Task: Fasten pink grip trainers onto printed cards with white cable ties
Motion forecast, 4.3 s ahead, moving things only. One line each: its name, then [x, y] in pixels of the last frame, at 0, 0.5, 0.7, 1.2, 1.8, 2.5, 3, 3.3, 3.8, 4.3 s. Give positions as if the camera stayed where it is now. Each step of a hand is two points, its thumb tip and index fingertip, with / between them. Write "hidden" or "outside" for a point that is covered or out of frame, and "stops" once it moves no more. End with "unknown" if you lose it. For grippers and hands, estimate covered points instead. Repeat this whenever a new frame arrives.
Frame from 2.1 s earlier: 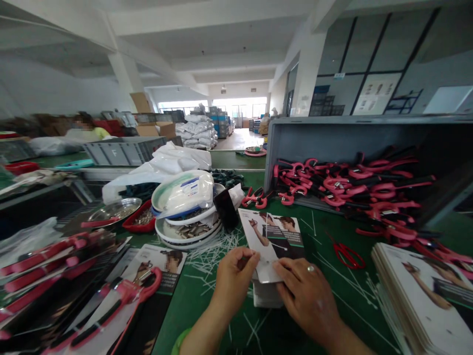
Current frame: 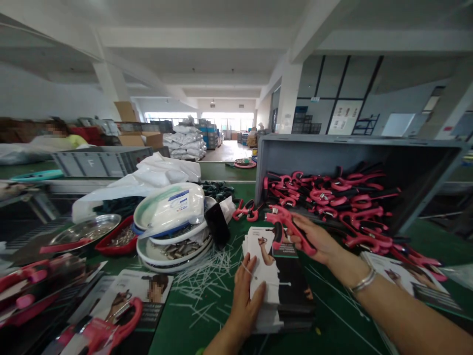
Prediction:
pink grip trainer: [287, 225] [268, 261] [268, 263] [270, 260] stops
left hand: [261, 283]/[256, 259] [257, 285]/[249, 256] [251, 280]/[245, 252] [270, 242]/[268, 238] [273, 243]/[274, 243] [269, 249]/[275, 247] [269, 248]/[275, 247] [269, 247]/[275, 247] [269, 247]/[276, 248] [273, 250]/[277, 251]
right hand: [292, 219]/[288, 215] [279, 253]/[278, 237] [286, 262]/[275, 250] [274, 260]/[273, 263] [276, 255]/[272, 261] [273, 250]/[273, 259] [273, 250]/[273, 260] [272, 249]/[274, 260] [272, 250]/[274, 260] [272, 253]/[275, 261]

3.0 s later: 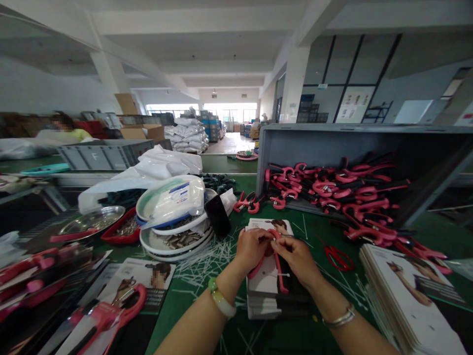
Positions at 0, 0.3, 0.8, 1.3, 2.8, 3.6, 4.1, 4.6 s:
white cable tie: [284, 274] [284, 274] [284, 274] [284, 274] [284, 274] [285, 277] [277, 283] [265, 266]
left hand: [268, 239]/[275, 239] [268, 239]/[275, 239] [268, 239]/[275, 240] [272, 242]/[276, 242] [271, 249]/[270, 242] [243, 247]/[236, 238] [250, 262]/[249, 260] [255, 266]/[256, 265]
right hand: [272, 242]/[272, 251] [271, 241]/[273, 251] [272, 241]/[273, 252] [271, 245]/[274, 252] [277, 251]/[277, 259] [288, 280]/[286, 276] [283, 288]/[281, 293] [269, 266]/[264, 266]

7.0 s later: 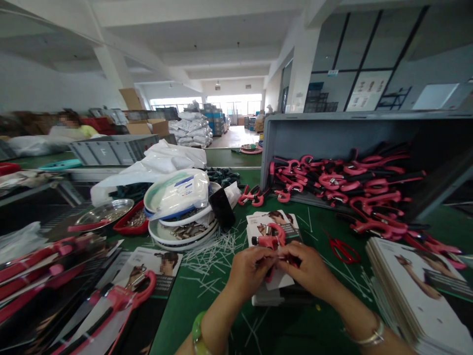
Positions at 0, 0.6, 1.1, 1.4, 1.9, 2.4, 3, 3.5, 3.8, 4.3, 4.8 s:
pink grip trainer: [273, 244] [278, 247] [275, 245] [280, 251] [279, 243] [274, 236] stops
red scissors: [341, 249] [341, 249] [341, 249] [341, 249] [341, 249] [341, 249] [341, 249] [341, 249] [339, 249] [343, 242] [308, 246]
white cable tie: [277, 256] [287, 242] [280, 252] [279, 264] [269, 256] [278, 252] [276, 252] hidden hidden hidden hidden
left hand: [272, 259]/[278, 257] [274, 262]/[278, 261] [272, 265]/[275, 256] [271, 263]/[271, 254] [265, 262]/[264, 251] [276, 258]/[279, 252] [271, 255]/[274, 251] [267, 263]/[274, 260] [265, 263]/[274, 255] [281, 242]/[279, 245] [276, 240]/[277, 248]
right hand: [278, 261]/[277, 261] [301, 239]/[299, 246] [293, 265]/[283, 266] [293, 264]/[287, 268] [278, 255]/[276, 262] [282, 249]/[284, 258] [284, 249]/[285, 258] [310, 242]/[308, 248] [345, 254]/[342, 253] [337, 249]/[331, 241] [319, 250]/[304, 243]

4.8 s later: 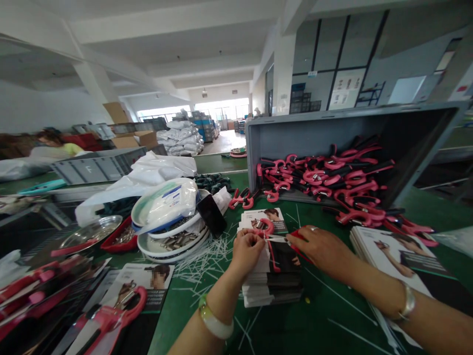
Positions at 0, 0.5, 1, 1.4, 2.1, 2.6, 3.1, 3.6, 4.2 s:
red scissors: [291, 242] [283, 239] [282, 244] [278, 242] [285, 252] [274, 246] [282, 251] [281, 245] [276, 245]
left hand: [262, 239]/[263, 247] [263, 240]/[262, 246] [261, 240]/[261, 246] [263, 244]/[263, 248] [255, 253]/[250, 251] [252, 252]/[250, 247] [254, 255]/[255, 252] [253, 257]/[258, 255] [252, 257]/[259, 255]
right hand: [301, 244]/[288, 239] [293, 243]/[279, 236] [291, 249]/[282, 243] [283, 245]/[276, 240] [290, 268]/[283, 254] [280, 264]/[273, 251] [289, 271]/[277, 260] [287, 266]/[278, 253] [283, 265]/[274, 251]

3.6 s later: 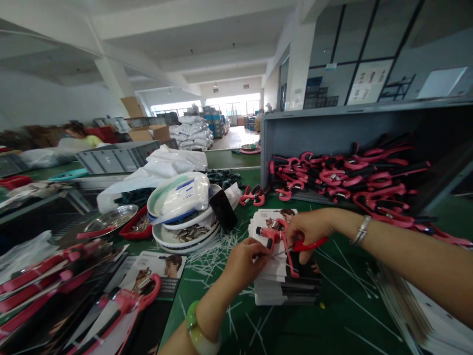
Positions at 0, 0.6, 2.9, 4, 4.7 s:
printed backing card: [283, 249] [282, 251] [122, 291] stops
pink grip trainer: [276, 240] [278, 240] [100, 291] stops
red scissors: [299, 247] [294, 246] [342, 245] hidden [349, 250]
white cable tie: hidden hidden hidden [334, 244] [292, 249]
left hand: [267, 256]/[273, 254] [267, 256]/[274, 255] [184, 285]/[179, 274] [270, 261]/[262, 241] [277, 252]/[266, 235]
right hand: [306, 269]/[294, 254] [302, 267]/[290, 252] [347, 264]/[339, 265] [332, 238]/[335, 244] [317, 259]/[310, 262]

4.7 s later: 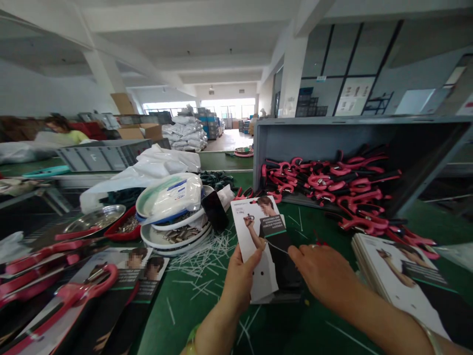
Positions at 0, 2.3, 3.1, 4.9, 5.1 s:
printed backing card: [266, 247] [274, 253] [235, 248] [278, 265] [279, 268]
white cable tie: [279, 248] [264, 243] [251, 231] hidden [273, 266]
left hand: [265, 250]/[256, 235] [258, 253]/[263, 244] [239, 250]/[238, 242] [259, 258]/[261, 256] [260, 259]/[263, 253]
right hand: [302, 258]/[296, 261] [271, 229]/[267, 236] [257, 219]/[260, 225] unknown

